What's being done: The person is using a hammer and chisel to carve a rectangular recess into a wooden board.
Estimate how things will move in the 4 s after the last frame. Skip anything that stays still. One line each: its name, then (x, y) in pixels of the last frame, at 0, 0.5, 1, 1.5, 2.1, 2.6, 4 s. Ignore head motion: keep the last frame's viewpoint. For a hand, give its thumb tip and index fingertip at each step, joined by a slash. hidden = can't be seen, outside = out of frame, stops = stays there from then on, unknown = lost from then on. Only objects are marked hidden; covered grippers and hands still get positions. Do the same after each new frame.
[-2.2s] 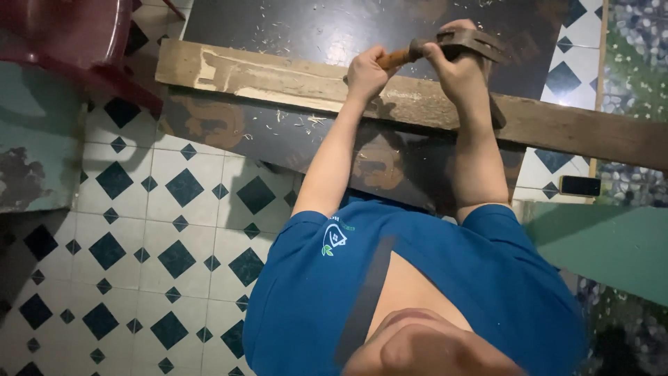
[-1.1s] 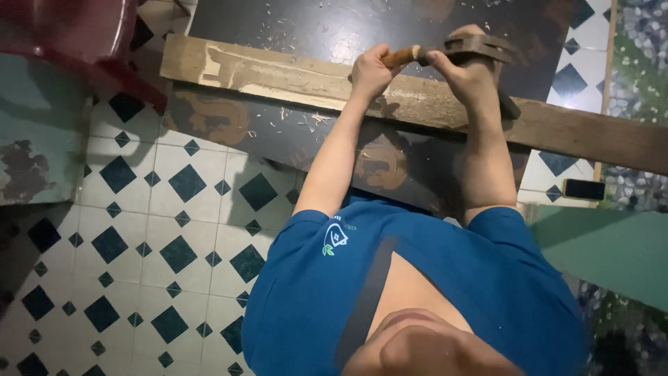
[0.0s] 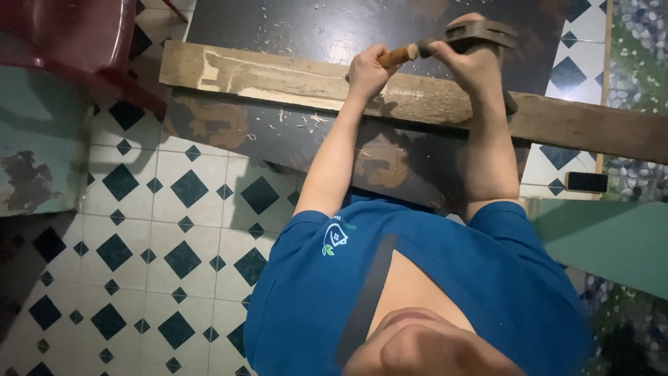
claw hammer: (479, 41) (475, 44) (478, 46) (474, 52) (480, 52) (479, 51) (476, 58)
right hand: (430, 45)/(449, 30) (426, 47)/(447, 30) (430, 47)/(451, 31) (427, 51)/(448, 36) (436, 49)/(453, 35) (431, 52)/(450, 37) (430, 55)/(450, 44)

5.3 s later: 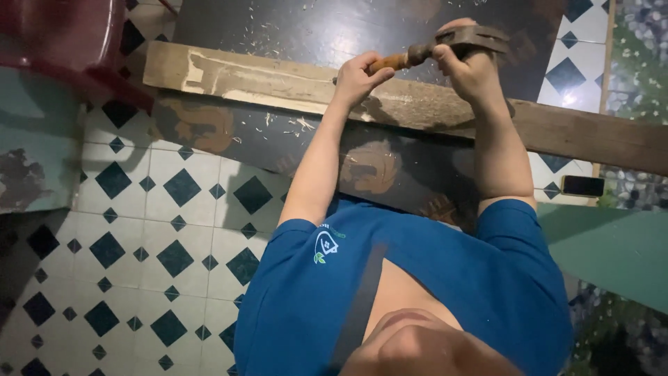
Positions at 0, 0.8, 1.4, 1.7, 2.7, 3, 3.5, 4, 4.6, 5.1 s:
claw hammer: (472, 44) (466, 64) (465, 62) (465, 60) (466, 64) (467, 63) (473, 63) (463, 62) stops
right hand: (436, 47)/(441, 34) (424, 65)/(438, 52) (426, 58)/(438, 53) (427, 56)/(440, 46) (423, 60)/(436, 52) (426, 58)/(439, 49) (434, 54)/(447, 47) (419, 60)/(434, 51) (412, 67)/(431, 53) (422, 60)/(438, 48)

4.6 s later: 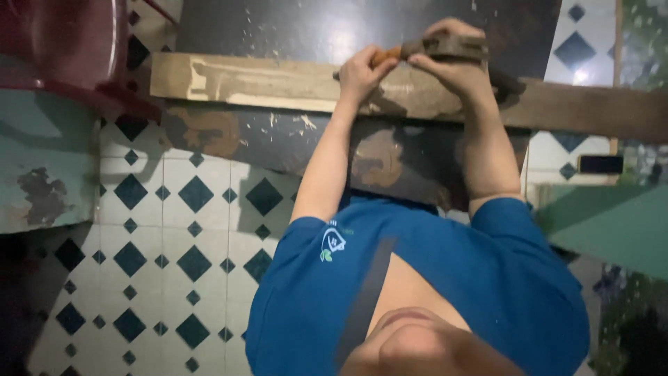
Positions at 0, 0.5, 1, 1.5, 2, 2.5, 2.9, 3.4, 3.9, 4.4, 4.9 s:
wooden-handled chisel: (377, 59) (376, 61) (375, 54) (371, 60) (370, 59) (367, 58) (368, 67) (367, 69) (368, 70) (369, 68) (375, 62)
claw hammer: (460, 53) (462, 49) (461, 49) (466, 55) (456, 50) (459, 54) (460, 54) (445, 56) (447, 57) (441, 56) (458, 53)
left hand: (395, 62)/(376, 67) (395, 64)/(377, 69) (391, 57)/(375, 63) (377, 69)/(372, 67) (376, 66)/(371, 65) (374, 60)/(367, 47) (382, 71)/(374, 58) (384, 71)/(375, 64) (381, 72)/(373, 62) (391, 70)/(388, 58) (394, 66)/(383, 51)
right hand: (408, 55)/(425, 40) (417, 47)/(432, 34) (414, 50)/(427, 34) (421, 53)/(437, 37) (416, 53)/(426, 33) (417, 56)/(429, 36) (423, 60)/(431, 40) (405, 63)/(414, 48) (405, 65)/(413, 47) (402, 65)/(410, 46) (423, 61)/(429, 40)

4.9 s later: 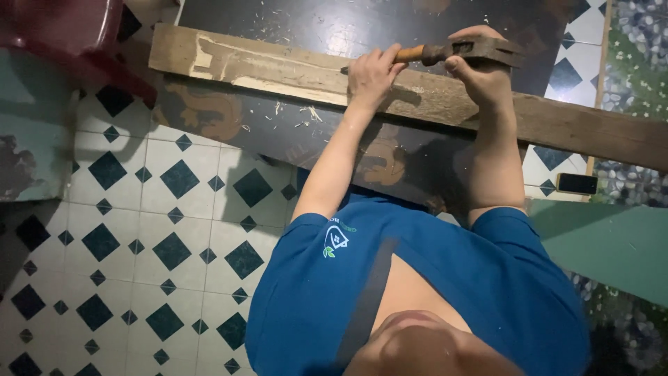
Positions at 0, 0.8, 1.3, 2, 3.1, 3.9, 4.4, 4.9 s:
claw hammer: (481, 56) (487, 45) (481, 38) (481, 46) (484, 56) (484, 45) (479, 51) (451, 60)
left hand: (406, 65)/(398, 49) (414, 61)/(405, 55) (411, 66)/(403, 55) (406, 78)/(397, 72) (391, 73)/(387, 68) (385, 68)/(380, 68) (386, 68)/(381, 69) (379, 60)/(380, 61)
right hand: (447, 60)/(453, 40) (449, 48)/(453, 33) (446, 41)/(452, 58) (446, 48)/(455, 65) (454, 56)/(457, 52) (453, 47)/(458, 46) (450, 53)/(454, 60) (425, 66)/(426, 72)

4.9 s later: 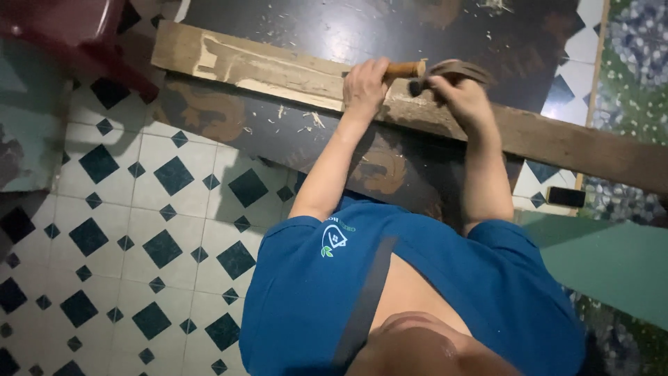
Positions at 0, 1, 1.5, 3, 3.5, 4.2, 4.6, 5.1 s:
claw hammer: (456, 74) (469, 69) (469, 70) (467, 74) (485, 73) (464, 72) stops
left hand: (383, 70)/(384, 71) (403, 83)/(395, 67) (403, 86)/(391, 71) (400, 85)/(390, 68) stops
right hand: (430, 79)/(430, 85) (450, 68)/(455, 61) (449, 64)/(446, 75) (440, 75)/(446, 66) (461, 68)/(466, 62) (435, 68)/(438, 77) (436, 73)/(443, 65) (445, 75)/(450, 64)

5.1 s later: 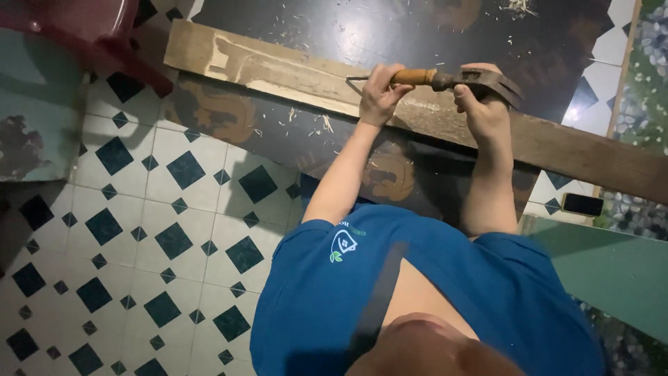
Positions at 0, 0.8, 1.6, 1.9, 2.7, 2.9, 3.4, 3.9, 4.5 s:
left hand: (410, 87)/(405, 70) (414, 88)/(402, 75) (411, 86)/(401, 79) (410, 90)/(396, 78) (408, 90)/(393, 78) (409, 91)/(394, 80) (408, 90)/(393, 80) (413, 102)/(397, 86) (397, 74)/(390, 84)

